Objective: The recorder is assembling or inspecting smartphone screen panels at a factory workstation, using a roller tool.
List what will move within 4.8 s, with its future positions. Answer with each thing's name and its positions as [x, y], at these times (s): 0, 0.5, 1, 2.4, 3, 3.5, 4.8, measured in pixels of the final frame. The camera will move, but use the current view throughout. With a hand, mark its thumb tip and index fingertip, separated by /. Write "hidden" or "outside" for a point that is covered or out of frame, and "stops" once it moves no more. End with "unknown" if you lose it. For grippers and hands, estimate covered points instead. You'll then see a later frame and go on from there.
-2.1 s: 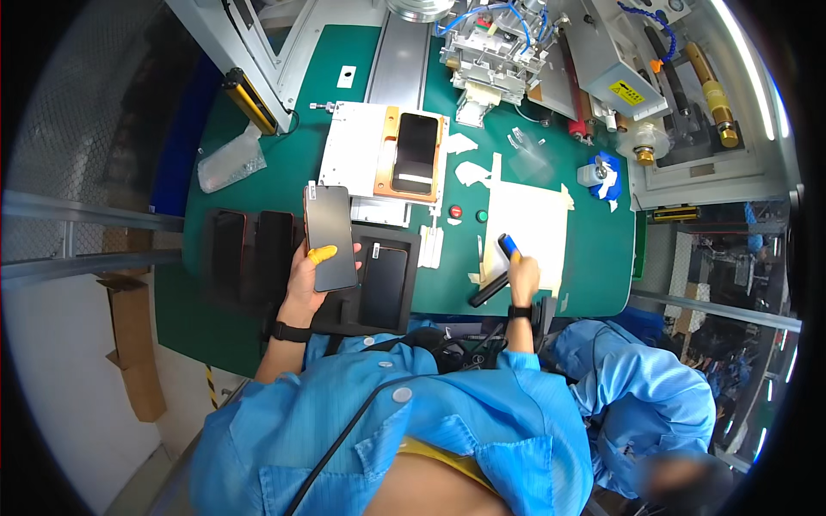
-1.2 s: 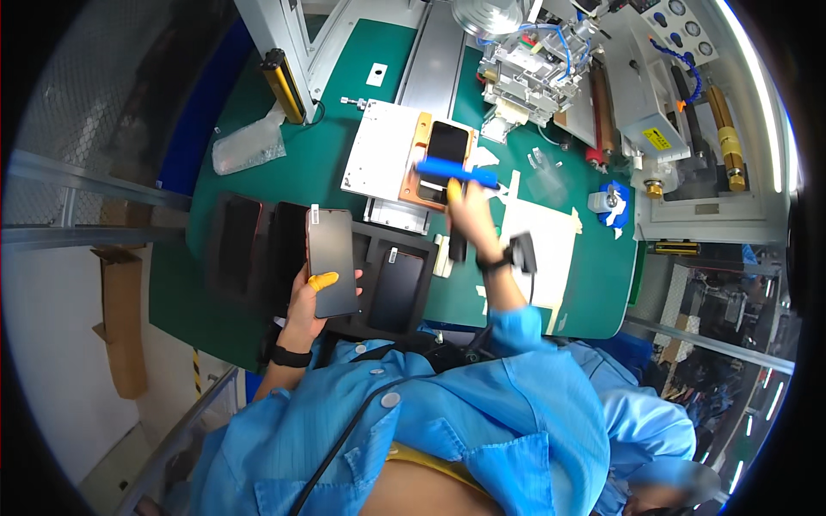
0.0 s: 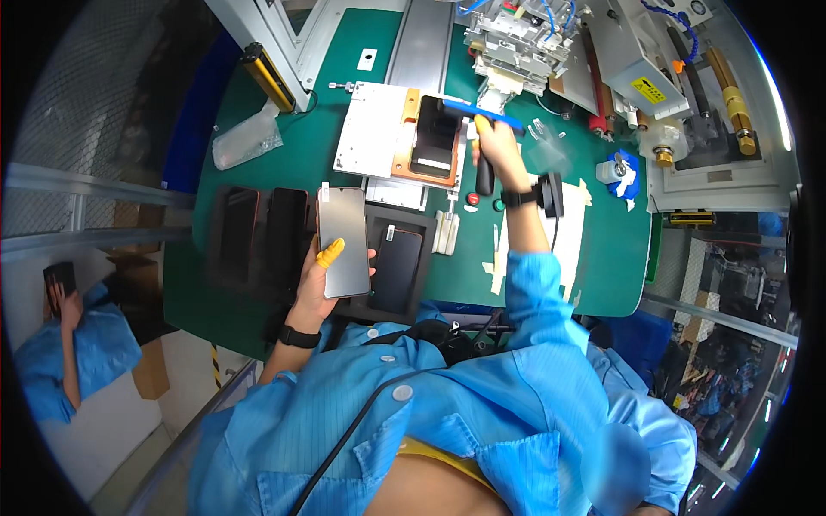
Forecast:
blue roller with black handle: [484, 132] [454, 216] [512, 238] [525, 250] stops
black smartphone screen panel: [345, 241] [318, 256] [333, 255] [340, 249] stops
black smartphone screen panel: [435, 137] [435, 137] [435, 137] [435, 137] [435, 137] [435, 137] [336, 224]
black smartphone screen panel: [287, 232] [287, 232] [287, 232] [287, 232] [287, 232] [423, 210] [434, 131]
left hand: [338, 242]/[345, 225] [332, 264]/[322, 252] [333, 259]/[331, 246] [343, 263]/[317, 237] [270, 256]/[269, 240] [378, 154]/[377, 146] [314, 224]/[343, 211]
right hand: [477, 119]/[474, 134] [459, 217]/[462, 227] [509, 240]/[510, 245] [519, 234]/[545, 241] [301, 239]/[311, 235] [451, 229]/[455, 205] [522, 243]/[518, 252]

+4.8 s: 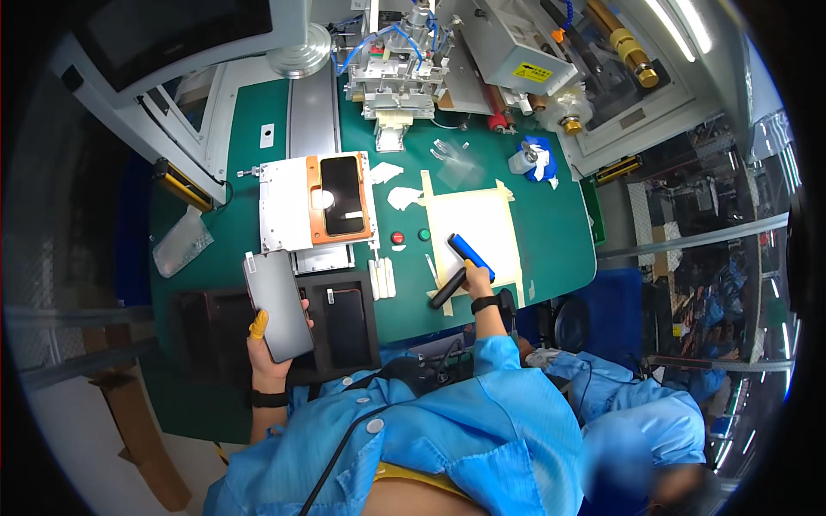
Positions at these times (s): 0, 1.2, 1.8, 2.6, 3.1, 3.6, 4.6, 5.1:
blue roller with black handle: [466, 264] [366, 203] [471, 242] [459, 276] [467, 275] stops
black smartphone screen panel: [280, 306] [235, 335] [287, 304] [240, 324] stops
black smartphone screen panel: [342, 195] [342, 195] [342, 195] [342, 195] [342, 195] [342, 195] [342, 195] [289, 222]
black smartphone screen panel: [196, 322] [196, 322] [196, 322] [196, 322] [196, 322] [205, 305] [411, 243] [347, 194]
left hand: [261, 312]/[283, 291] [245, 340]/[262, 311] [249, 300]/[284, 271] [257, 337]/[229, 324] [276, 344]/[253, 329] [276, 353]/[258, 337] [330, 190]/[319, 186] [297, 228]/[292, 209]
right hand: [464, 259]/[463, 268] [361, 194]/[369, 208] [471, 235]/[471, 247] [445, 277]/[460, 281] [255, 315]/[249, 315] [212, 305]/[219, 310] [431, 250]/[432, 235] [363, 202]/[370, 188]

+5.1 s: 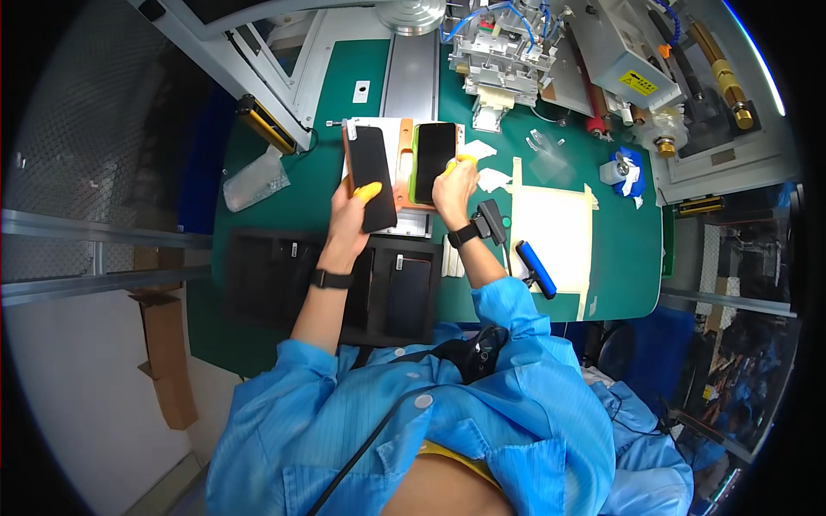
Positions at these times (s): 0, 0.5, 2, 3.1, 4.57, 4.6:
blue roller with black handle: [533, 272] [528, 269] [502, 229] [564, 245] [530, 269] [530, 269]
black smartphone screen panel: [372, 178] [354, 237] [337, 248] [380, 248] hidden hidden
black foam tray: [330, 286] [330, 286] [330, 286] [330, 286] [354, 284] [348, 282]
left hand: [378, 186]/[375, 167] [357, 243]/[364, 226] [330, 248]/[345, 233] [347, 236]/[393, 225] [260, 271]/[246, 262] [258, 275]/[243, 266]
right hand: [449, 175]/[458, 162] [531, 272]/[539, 290] [505, 234]/[508, 239] [562, 239]/[555, 249] [468, 288]/[479, 283] [459, 287]/[470, 281]

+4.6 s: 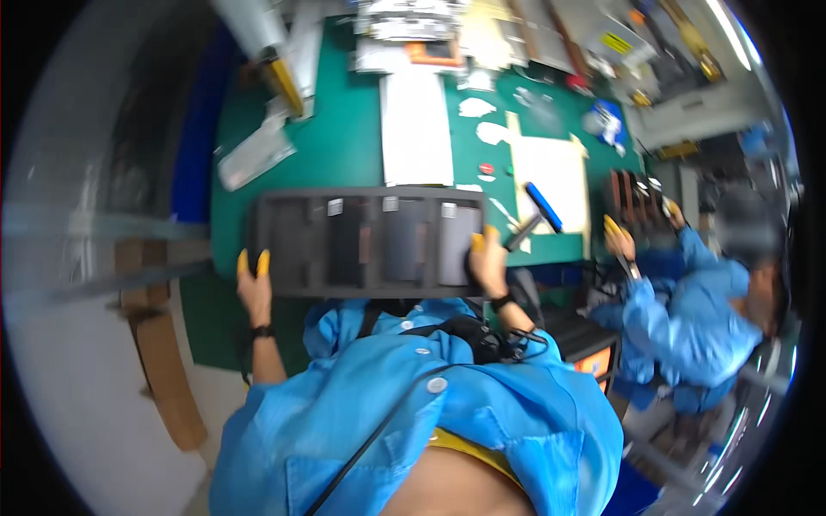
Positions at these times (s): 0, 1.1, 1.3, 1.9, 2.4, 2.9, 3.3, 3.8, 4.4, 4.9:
blue roller with black handle: [537, 214] [537, 214] [537, 214] [537, 214] [537, 214] [537, 214] [537, 214] [537, 214] [527, 212] [499, 108]
black smartphone screen panel: [445, 113] [445, 113] [445, 113] [445, 113] [445, 113] [445, 113] [437, 114] [384, 151] [395, 158] [367, 182]
black smartphone screen panel: hidden [463, 215] [463, 215] [463, 215] [463, 215] [428, 238] [417, 236] [430, 123] [443, 115] [443, 115]
black foam tray: [370, 243] [352, 240] [352, 240] [352, 240] hidden hidden hidden hidden hidden hidden
black foam tray: [639, 204] [637, 198] [625, 209] [535, 224] [379, 246] [362, 247] stops
left hand: [264, 256]/[244, 252] [523, 224]/[529, 217] [527, 215]/[531, 217] [464, 241]/[467, 215] [240, 250]/[237, 233] [298, 171]/[285, 155] [435, 125]/[413, 121] [372, 183]/[358, 159] [351, 214]/[367, 176] [341, 238]/[346, 197]
right hand: [476, 236]/[484, 230] [576, 212]/[581, 209] [534, 243]/[536, 230] [597, 209]/[589, 218] [495, 222]/[494, 222] [454, 239]/[465, 223] [451, 242]/[457, 230] [452, 119]/[461, 108] [530, 217]/[535, 228] [491, 99]/[488, 112]

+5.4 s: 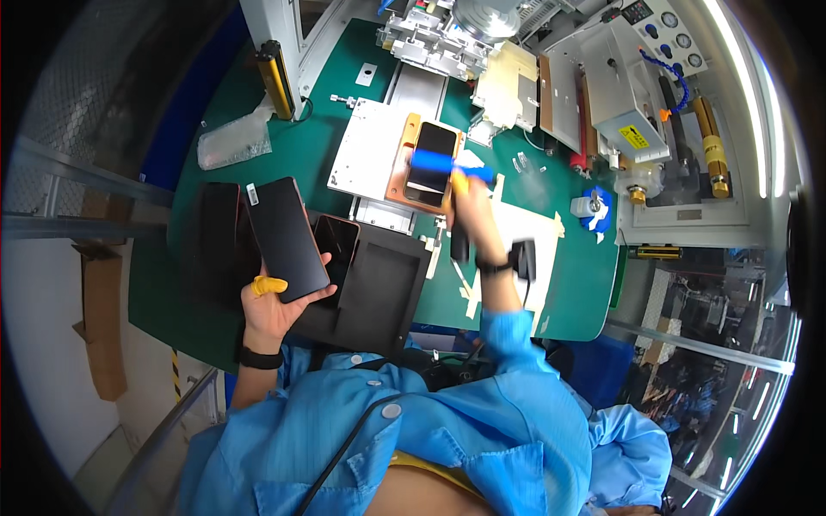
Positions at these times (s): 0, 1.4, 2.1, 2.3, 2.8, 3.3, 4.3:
blue roller with black handle: [456, 178] [495, 279] [501, 284] [501, 284] [501, 284] [501, 284] [480, 163]
black smartphone screen panel: [288, 240] [385, 248] [405, 297] stops
black smartphone screen panel: [431, 164] [431, 164] [431, 164] [431, 164] [431, 164] [375, 182] [339, 253]
black smartphone screen panel: [336, 255] [336, 255] [336, 255] [354, 273] [446, 263] [448, 166] [435, 165]
left hand: [267, 269]/[287, 235] [334, 234]/[384, 225] [361, 316]/[359, 309] [341, 257]/[344, 251] [411, 161]/[397, 150] [373, 195]/[376, 169] [338, 265]/[339, 239]
right hand: [455, 172]/[448, 187] [490, 274]/[488, 280] [359, 279]/[364, 277] [339, 272]/[352, 275] [440, 268]/[443, 259] [445, 181]/[454, 166] [476, 152]/[470, 165]

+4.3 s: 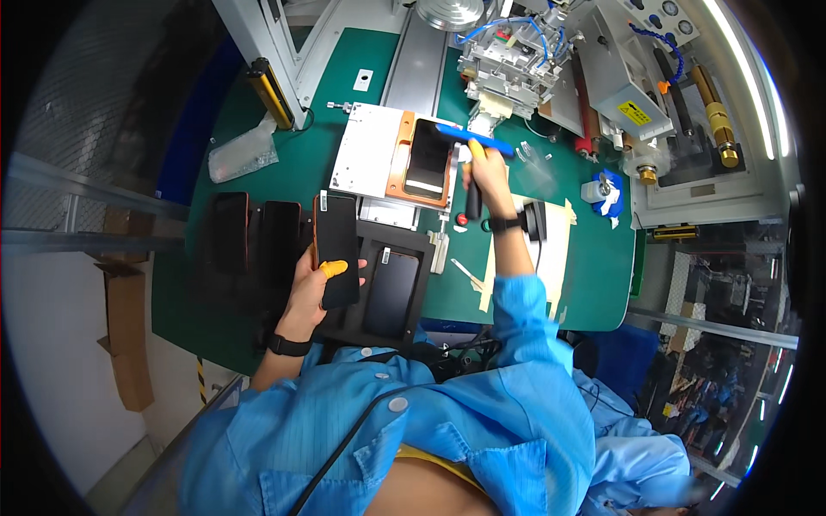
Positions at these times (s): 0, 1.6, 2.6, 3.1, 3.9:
blue roller with black handle: [475, 152] [534, 258] [516, 275] stops
black smartphone screen panel: [337, 249] [375, 251] [204, 234] [219, 241] hidden
black foam tray: [314, 271] [314, 271] [352, 279] [343, 267] [320, 256]
left hand: [339, 261]/[340, 237] [341, 249]/[352, 240] [207, 244]/[196, 234] [217, 256]/[206, 246] [208, 261]/[201, 258]
right hand: [471, 142]/[468, 156] [532, 250]/[529, 261] [469, 295]/[481, 288] [469, 282]/[484, 272] [317, 270]/[321, 258]

